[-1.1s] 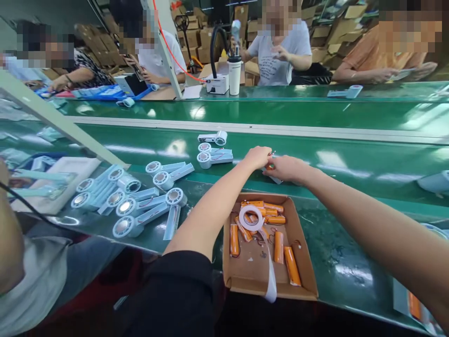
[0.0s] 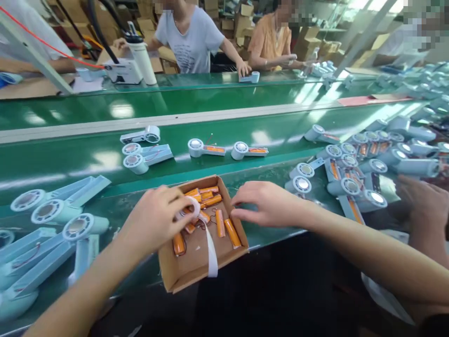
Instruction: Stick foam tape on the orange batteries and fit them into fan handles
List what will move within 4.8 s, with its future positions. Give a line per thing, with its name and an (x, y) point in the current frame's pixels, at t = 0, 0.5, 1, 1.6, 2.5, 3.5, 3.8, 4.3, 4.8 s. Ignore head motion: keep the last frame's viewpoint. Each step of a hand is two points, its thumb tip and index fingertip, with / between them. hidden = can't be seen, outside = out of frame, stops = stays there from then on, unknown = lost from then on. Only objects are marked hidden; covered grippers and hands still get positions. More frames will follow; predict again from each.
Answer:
white foam tape roll: (188, 210) (159, 246) (184, 260) (207, 270) (194, 198) (211, 219) stops
orange battery: (220, 223) (220, 223) (223, 220) (234, 263) (331, 181) (198, 160) (201, 163) hidden hidden
light blue fan housing: (144, 160) (144, 160) (144, 160) (144, 160) (144, 160) (192, 164) (192, 164) (202, 157) (215, 155)
left hand: (192, 201)/(193, 197) (149, 258)/(161, 251) (170, 279)/(185, 271) (193, 287)/(212, 285) (198, 206)/(196, 201) (189, 168)/(192, 167) (193, 156)/(195, 158) (200, 148)/(199, 154) (206, 149)/(206, 148)
right hand: (224, 208)/(225, 205) (213, 329)/(233, 313) (219, 229)/(212, 216) (229, 255)/(206, 248) (329, 183)/(337, 172) (197, 165)/(189, 157) (200, 170)/(194, 163) (203, 141)/(209, 143) (228, 126)/(232, 127)

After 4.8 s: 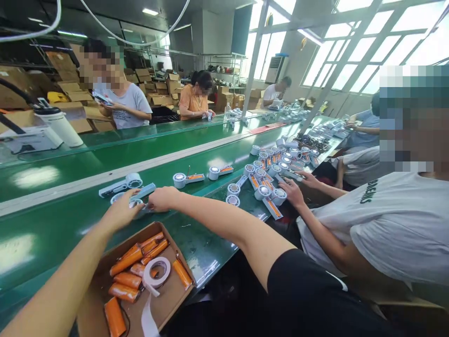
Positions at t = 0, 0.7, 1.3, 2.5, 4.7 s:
white foam tape roll: (156, 271) (143, 279) outside (133, 320) (171, 290)
light blue fan housing: (146, 207) (196, 183) stops
orange battery: hidden (168, 276) outside (133, 274) (153, 197)
light blue fan housing: (133, 195) (133, 195) (133, 195) (133, 195) (138, 211)
left hand: (145, 201)/(146, 199) (143, 291)/(147, 284) outside outside/(135, 329) (141, 215)/(144, 215)
right hand: (151, 182)/(159, 179) (168, 291)/(167, 282) outside (161, 262)/(156, 244) (166, 201)/(167, 192)

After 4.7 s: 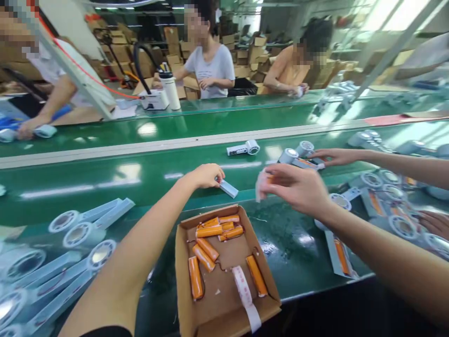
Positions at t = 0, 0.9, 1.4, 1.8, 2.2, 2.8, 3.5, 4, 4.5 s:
white foam tape roll: (241, 281) (241, 281) (241, 281) (231, 290) outside (165, 333) outside (231, 325) (239, 312)
orange battery: (265, 183) (278, 186) (286, 188) stops
light blue fan housing: (223, 184) (224, 182) (275, 181) stops
orange battery: (208, 248) (208, 248) (208, 248) (208, 248) (208, 248) (211, 248) (308, 301) (286, 336) (319, 324)
left hand: (216, 186)/(218, 187) (234, 173)/(228, 175) (231, 229)/(242, 221) (224, 312)/(230, 294) outside outside/(164, 336) outside/(200, 333) outside/(230, 326) outside/(245, 311)
right hand: (262, 189)/(263, 178) (226, 189)/(230, 185) (281, 239)/(286, 244) outside/(249, 290) outside (215, 260)/(217, 247) outside/(305, 280) outside/(281, 329) outside/(303, 294)

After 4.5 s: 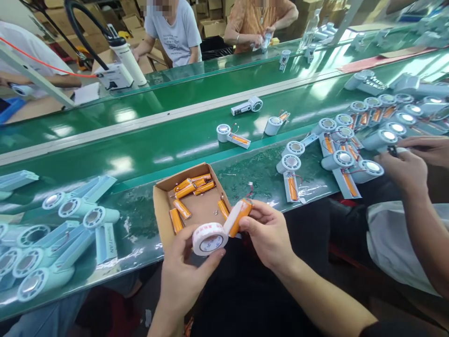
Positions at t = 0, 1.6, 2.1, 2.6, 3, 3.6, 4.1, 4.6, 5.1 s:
white foam tape roll: (209, 239) (190, 206) (190, 206) (190, 206) (189, 204) (137, 215) (143, 252) (116, 264) (154, 253)
orange battery: (238, 217) (229, 147) (198, 147) hidden hidden hidden hidden hidden hidden
light blue fan housing: hidden (187, 154) (193, 154) (201, 148) (204, 137) (238, 126) stops
orange battery: hidden hidden hidden hidden hidden (181, 212) (181, 212) (181, 212) (179, 203)
left hand: (219, 247)/(204, 231) (180, 160)/(186, 160) (190, 148)/(194, 151) (191, 148)/(193, 144) (176, 206)/(183, 208) (136, 234)/(145, 231) (129, 256)/(135, 249) (116, 275)/(122, 271) (139, 267)/(152, 263)
right hand: (235, 225)/(236, 207) (226, 158)/(234, 127) (198, 154)/(193, 147) (207, 154)/(208, 156) (202, 139)/(196, 136) (175, 296)/(189, 295) (193, 249)/(201, 250) outside/(197, 332) (185, 206)/(179, 200)

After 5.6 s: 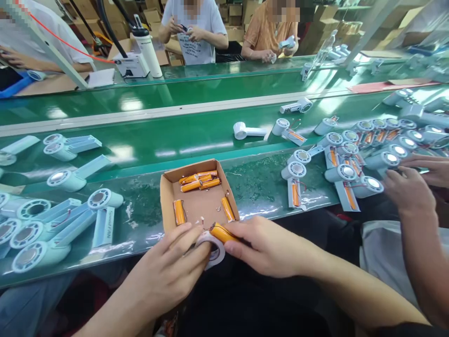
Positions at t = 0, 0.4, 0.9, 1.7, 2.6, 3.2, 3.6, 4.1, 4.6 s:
white foam tape roll: (210, 250) (224, 242) (189, 178) (189, 181) (189, 181) (189, 181) (185, 194) (190, 198) (150, 210)
orange battery: (224, 234) (246, 215) (334, 196) (278, 206) (184, 135) (194, 139) stops
light blue fan housing: (105, 209) (105, 209) (105, 209) (128, 191) (183, 143) (179, 138) (184, 136) stops
left hand: (198, 257)/(211, 254) (235, 250)/(235, 246) (188, 180)/(190, 175) (129, 195)/(133, 187) (182, 140)/(182, 143) (185, 153)/(188, 149) (183, 188)/(189, 189) (187, 211)/(185, 211) (139, 223)/(152, 213)
right hand: (225, 243)/(230, 249) (237, 220)/(233, 208) (332, 199)/(336, 187) (282, 208)/(277, 190) (189, 143)/(185, 137) (205, 153)/(199, 146) (196, 199)/(203, 193) (196, 215)/(210, 209) (206, 298)/(215, 294)

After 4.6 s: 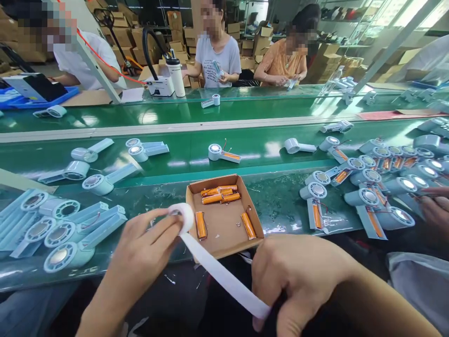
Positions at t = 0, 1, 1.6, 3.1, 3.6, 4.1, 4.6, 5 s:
white foam tape roll: (181, 218) (232, 263) (241, 275) (224, 201) (210, 215) stops
orange battery: (201, 225) (222, 210) (264, 267) (358, 215) (320, 235) (239, 154) (235, 159) (236, 164)
light blue fan housing: (145, 151) (145, 151) (145, 151) (145, 151) (178, 145) (220, 166) (226, 165) (229, 163)
left hand: (173, 230)/(186, 221) (229, 274)/(240, 270) (241, 290)/(240, 284) (239, 227)/(247, 222) (183, 151)/(185, 154) (219, 164)/(219, 168) (217, 168)/(219, 172) (229, 158)/(227, 162)
right hand: (251, 316)/(254, 314) (222, 221)/(214, 212) (261, 273)/(256, 273) (370, 214)/(364, 207) (326, 230)/(316, 224) (237, 153)/(234, 148) (234, 160)/(229, 155) (235, 166)/(229, 162)

